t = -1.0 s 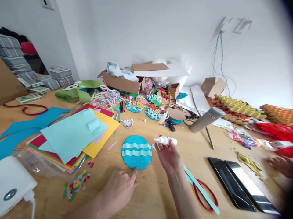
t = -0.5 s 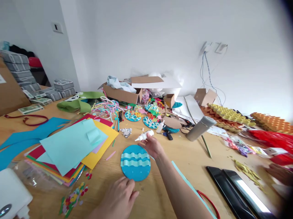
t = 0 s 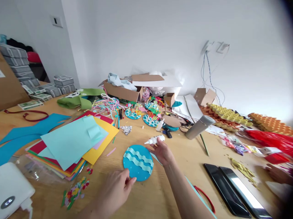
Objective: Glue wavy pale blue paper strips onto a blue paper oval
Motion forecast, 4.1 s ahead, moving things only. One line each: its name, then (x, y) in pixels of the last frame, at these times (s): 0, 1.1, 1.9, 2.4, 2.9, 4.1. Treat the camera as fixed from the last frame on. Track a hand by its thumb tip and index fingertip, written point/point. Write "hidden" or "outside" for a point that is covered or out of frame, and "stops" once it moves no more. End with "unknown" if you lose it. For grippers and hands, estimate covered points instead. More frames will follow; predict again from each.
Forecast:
blue paper oval with wavy strips: (138, 162) (132, 168) stops
white glue bottle: (155, 140) (163, 166) (157, 184) (155, 166) (151, 168) (149, 169)
left hand: (132, 176)/(128, 185) (118, 148)/(118, 153) (120, 147)/(119, 142) (130, 173)/(130, 179) (128, 187)/(135, 188) (126, 186)/(133, 186)
right hand: (158, 138)/(156, 139) (169, 165)/(164, 163) (163, 180)/(157, 176) (156, 163)/(154, 161) (147, 171)/(149, 161) (144, 173)/(146, 163)

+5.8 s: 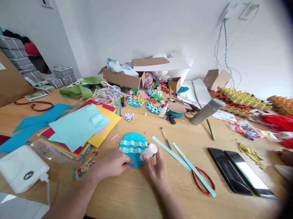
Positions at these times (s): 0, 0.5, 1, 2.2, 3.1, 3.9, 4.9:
white glue bottle: (149, 151) (149, 151) (149, 151) (159, 150) (158, 150) (159, 152) (150, 151)
right hand: (145, 155)/(146, 147) (145, 155)/(146, 147) (145, 155)/(146, 147) (154, 153)/(155, 151) (152, 154)/(154, 149) (153, 155)/(156, 148) (145, 155)/(148, 148)

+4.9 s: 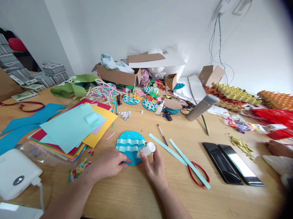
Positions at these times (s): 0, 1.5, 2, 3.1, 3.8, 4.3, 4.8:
white glue bottle: (147, 149) (141, 148) (138, 149) stops
left hand: (126, 165)/(133, 164) (116, 152)/(121, 140) (118, 155)/(124, 136) stops
right hand: (142, 153)/(144, 146) (136, 151)/(139, 145) (133, 152)/(136, 145) (130, 152)/(133, 147) (130, 152)/(133, 146) (131, 153)/(133, 147) (132, 151)/(135, 146)

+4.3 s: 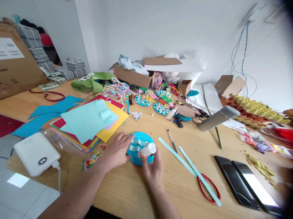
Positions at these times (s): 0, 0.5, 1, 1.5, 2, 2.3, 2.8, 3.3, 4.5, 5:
white glue bottle: (148, 150) (149, 150) (149, 147) (140, 148) (138, 147) (139, 147) (139, 147) (139, 147) (172, 144) (174, 144)
left hand: (129, 154)/(135, 137) (127, 153)/(135, 136) (125, 150)/(134, 136) (124, 145)/(133, 134) (125, 145)/(133, 134) (126, 145)/(133, 134) (126, 145)/(133, 134) (125, 145)/(133, 134) (124, 140)/(132, 131) (125, 140)/(132, 130)
right hand: (142, 153)/(145, 148) (144, 152)/(147, 148) (143, 149)/(146, 145) (135, 151)/(138, 149) (133, 151)/(136, 148) (133, 151)/(136, 148) (133, 151)/(136, 148) (133, 151)/(136, 148) (176, 143)/(172, 141) (180, 142)/(176, 141)

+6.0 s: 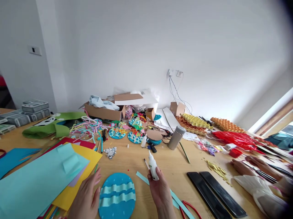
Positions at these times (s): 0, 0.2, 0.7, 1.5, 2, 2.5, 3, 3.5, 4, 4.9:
white glue bottle: (153, 166) (147, 167) (134, 152) stops
pale blue paper strip: (146, 181) (146, 181) (146, 181) (146, 181) (146, 181) (146, 181) (146, 181) (146, 181) (146, 181) (152, 187)
left hand: (97, 186)/(101, 170) (102, 188)/(105, 172) (104, 189)/(106, 173) (103, 187)/(106, 172) (102, 188)/(107, 174) (103, 189)/(109, 174) (104, 189)/(111, 175) (99, 188)/(105, 171) (101, 188)/(105, 171) (102, 189)/(106, 172)
right hand: (156, 168)/(155, 168) (149, 170)/(149, 170) (136, 150)/(138, 149) (159, 188)/(159, 190) (157, 190)/(157, 191) (157, 190)/(156, 192) (158, 192)/(156, 193) (158, 190)/(156, 191) (164, 183)/(162, 182) (155, 186)/(151, 181)

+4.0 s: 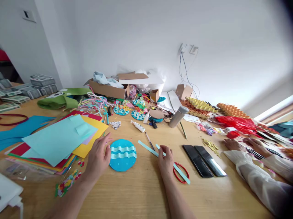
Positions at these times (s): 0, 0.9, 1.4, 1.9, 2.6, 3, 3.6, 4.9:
pale blue paper strip: (154, 152) (150, 150) (145, 147) (147, 150) (147, 141) (149, 134) (131, 135) (120, 136)
left hand: (109, 144)/(112, 132) (110, 145)/(113, 133) (109, 144)/(113, 132) (109, 144)/(112, 133) (109, 144)/(111, 133) (118, 146)/(119, 137) (126, 131)/(124, 137) (115, 134)/(113, 138)
right hand: (161, 148)/(160, 148) (153, 150)/(151, 147) (147, 148)/(148, 149) (148, 146)/(148, 147) (150, 143)/(149, 145) (151, 135)/(150, 135) (134, 136)/(137, 138) (125, 135)/(127, 138)

